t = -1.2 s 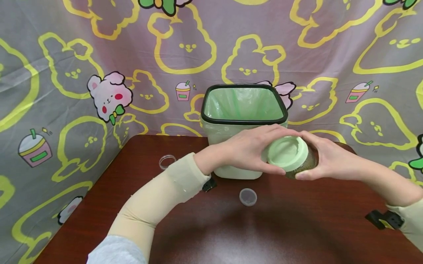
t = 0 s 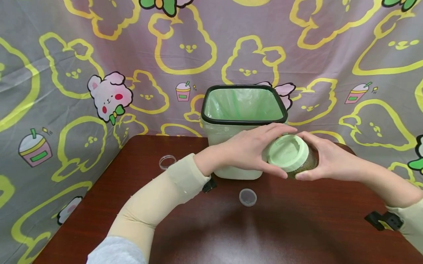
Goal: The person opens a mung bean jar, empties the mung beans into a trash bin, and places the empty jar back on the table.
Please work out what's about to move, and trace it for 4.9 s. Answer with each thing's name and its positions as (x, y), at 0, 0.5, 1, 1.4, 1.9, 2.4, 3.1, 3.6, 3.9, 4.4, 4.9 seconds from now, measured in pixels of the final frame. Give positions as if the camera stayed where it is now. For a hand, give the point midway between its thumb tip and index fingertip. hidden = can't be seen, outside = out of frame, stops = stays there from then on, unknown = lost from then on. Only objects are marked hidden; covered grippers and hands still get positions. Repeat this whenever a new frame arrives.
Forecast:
clear ribbed jar: (302, 158) (302, 158) (303, 157) (301, 158) (300, 158) (298, 158) (296, 157) (296, 157) (296, 156) (294, 157) hidden
light green jar lid: (288, 153) (288, 154) (288, 152) (287, 151) (284, 147) (277, 147) (256, 146) (240, 147) (228, 154) (212, 179) (202, 194)
left hand: (292, 154) (292, 155) (293, 152) (293, 152) (290, 148) (284, 147) (262, 145) (246, 147) (233, 154) (217, 181) (204, 194)

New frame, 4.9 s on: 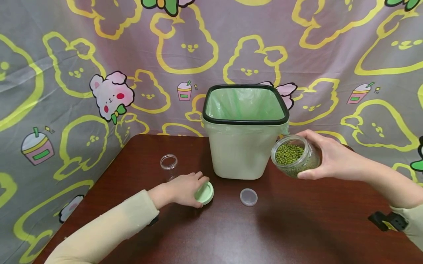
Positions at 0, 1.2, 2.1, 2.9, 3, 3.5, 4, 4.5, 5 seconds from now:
clear ribbed jar: hidden (298, 157) (296, 156) (297, 155) (296, 156) (300, 155) (307, 140) (312, 120) (311, 99)
left hand: (205, 194) (205, 181) (207, 107) (226, 106) stops

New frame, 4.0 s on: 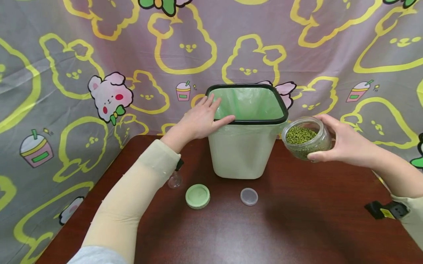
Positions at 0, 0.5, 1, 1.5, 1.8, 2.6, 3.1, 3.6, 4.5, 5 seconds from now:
clear ribbed jar: (307, 139) (312, 119) (310, 98) (298, 87) (289, 82) (280, 65) (269, 62) (263, 65) (264, 69) (264, 69)
right hand: (306, 141) (312, 120) (311, 99) (300, 88) (290, 82) (283, 58) (270, 55) (262, 59) (262, 67) (263, 66)

